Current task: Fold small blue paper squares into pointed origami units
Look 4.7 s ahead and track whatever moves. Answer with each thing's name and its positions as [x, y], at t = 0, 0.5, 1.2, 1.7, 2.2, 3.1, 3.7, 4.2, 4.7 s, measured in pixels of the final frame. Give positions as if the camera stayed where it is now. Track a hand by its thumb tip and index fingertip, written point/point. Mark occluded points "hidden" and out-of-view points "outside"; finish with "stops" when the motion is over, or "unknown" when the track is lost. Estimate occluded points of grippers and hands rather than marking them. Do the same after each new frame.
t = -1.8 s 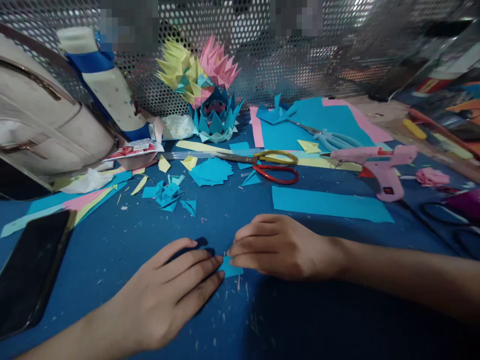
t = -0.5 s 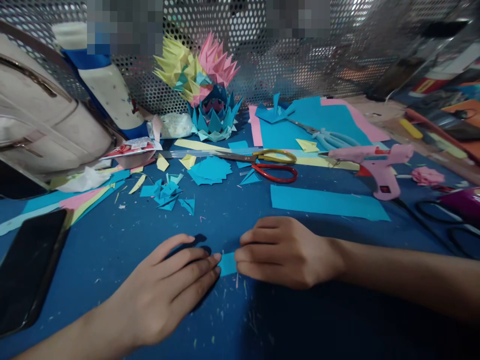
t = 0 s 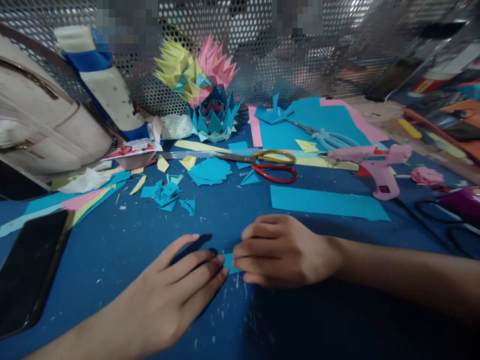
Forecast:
small blue paper square: [229, 263] [224, 266] [229, 267] [230, 270] [234, 279] [229, 273] stops
left hand: [211, 291]/[230, 274] [207, 313]/[219, 281] [211, 321]/[229, 281] [222, 260]/[218, 258] [212, 270]/[229, 256] [214, 256]/[216, 265] [212, 285]/[228, 282] [211, 283]/[227, 282] [200, 290]/[220, 285]
right hand: [244, 283]/[236, 266] [231, 283]/[219, 258] [232, 272]/[241, 258] [233, 261]/[237, 257] [232, 265]/[232, 254] [233, 261]/[233, 259] [255, 281]/[233, 274] [253, 272]/[234, 273] [249, 280]/[234, 274]

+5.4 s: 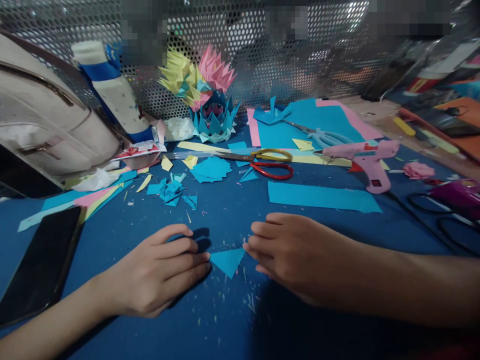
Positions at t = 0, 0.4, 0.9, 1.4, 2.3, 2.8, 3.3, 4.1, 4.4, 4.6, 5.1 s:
small blue paper square: [228, 261] [231, 262] [229, 254] [228, 270] [229, 265] [227, 266] [229, 264] [229, 253] [229, 248] [228, 247] [229, 253]
left hand: [192, 276]/[216, 271] [218, 267]/[224, 250] [214, 246]/[210, 255] [213, 256]/[227, 264] [217, 270]/[226, 270] [211, 321]/[214, 276] [200, 327]/[207, 277] [219, 304]/[224, 266] [217, 299]/[225, 266] [217, 299]/[226, 266] [216, 290]/[222, 259]
right hand: [255, 272]/[258, 268] [231, 273]/[237, 245] [234, 257]/[253, 256] [240, 262]/[227, 261] [248, 258]/[231, 261] [236, 278]/[220, 259] [253, 260]/[261, 261] [234, 238]/[250, 248] [234, 235]/[237, 233] [232, 239]/[233, 230] [232, 237]/[237, 234]

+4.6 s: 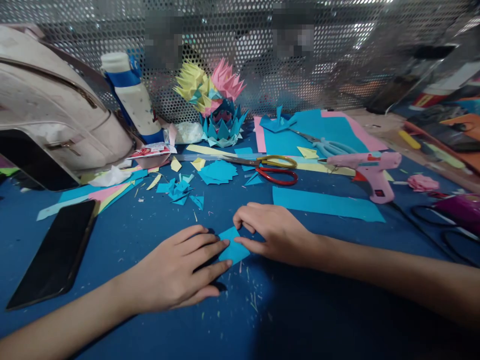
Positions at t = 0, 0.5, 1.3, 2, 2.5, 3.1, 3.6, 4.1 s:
left hand: [223, 293]/[231, 263] [221, 285]/[228, 256] [224, 287]/[233, 254] [222, 275]/[229, 248] [222, 275]/[231, 247] [225, 280]/[233, 246] [230, 281]/[238, 241] [225, 274]/[233, 243]
right hand: [237, 239]/[238, 230] [237, 236]/[242, 234] [244, 235]/[234, 227] [242, 237]/[233, 236] [247, 232]/[233, 235] [245, 234]/[235, 241] [247, 239]/[234, 238] [244, 241]/[231, 236]

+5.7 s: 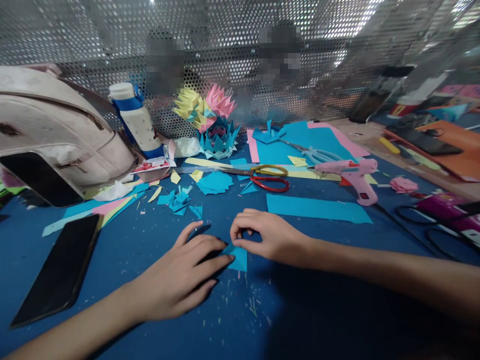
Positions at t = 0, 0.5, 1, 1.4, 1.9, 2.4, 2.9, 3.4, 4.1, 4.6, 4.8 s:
left hand: [212, 277]/[235, 261] [219, 279]/[237, 263] [222, 285]/[239, 260] [223, 286]/[240, 258] [220, 285]/[240, 260] [218, 283]/[238, 260] [217, 280]/[235, 261] [215, 281]/[235, 262] [220, 283]/[239, 259] [225, 287]/[240, 259] [224, 287]/[239, 259]
right hand: [236, 243]/[236, 243] [240, 246]/[233, 241] [245, 239]/[239, 243] [242, 246]/[239, 244] [241, 249]/[239, 252] [246, 253]/[238, 255] [247, 258]/[237, 253] [248, 252]/[236, 256] [249, 252]/[241, 255] [248, 252]/[242, 254] [250, 259]/[240, 253]

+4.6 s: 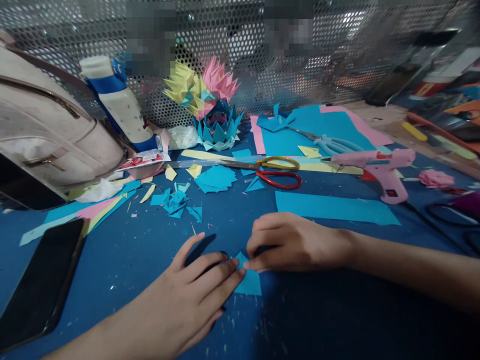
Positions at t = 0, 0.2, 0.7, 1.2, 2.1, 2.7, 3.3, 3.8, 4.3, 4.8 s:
left hand: [230, 309]/[248, 275] [229, 308]/[247, 275] [224, 302]/[246, 275] [224, 301]/[248, 276] [222, 302]/[247, 274] [224, 306]/[242, 281] [225, 304]/[244, 276] [226, 305]/[242, 274] [232, 306]/[249, 271] [229, 302]/[250, 270]
right hand: [259, 269]/[250, 269] [261, 277]/[248, 267] [261, 268]/[247, 262] [260, 263]/[250, 262] [256, 275]/[250, 256] [256, 261]/[251, 261] [254, 261]/[249, 261] [255, 260]/[252, 269] [257, 267]/[251, 269] [267, 272]/[265, 270]

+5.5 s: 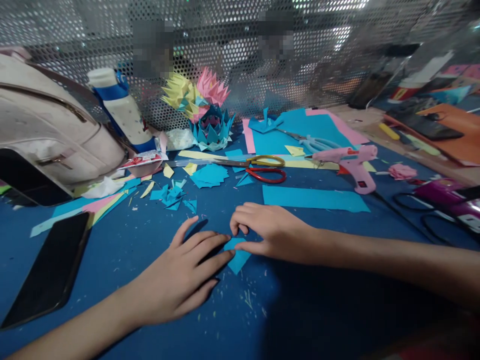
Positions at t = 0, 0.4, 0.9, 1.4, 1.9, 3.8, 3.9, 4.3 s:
left hand: [216, 277]/[235, 256] [213, 274]/[236, 261] [213, 284]/[238, 272] [215, 280]/[236, 265] stops
right hand: [237, 247]/[238, 236] [237, 246]/[235, 237] [235, 243]/[232, 245] [239, 241]/[233, 239] [242, 245]/[242, 249] [288, 315]/[251, 295] [264, 267]/[231, 245] [248, 226]/[224, 203]

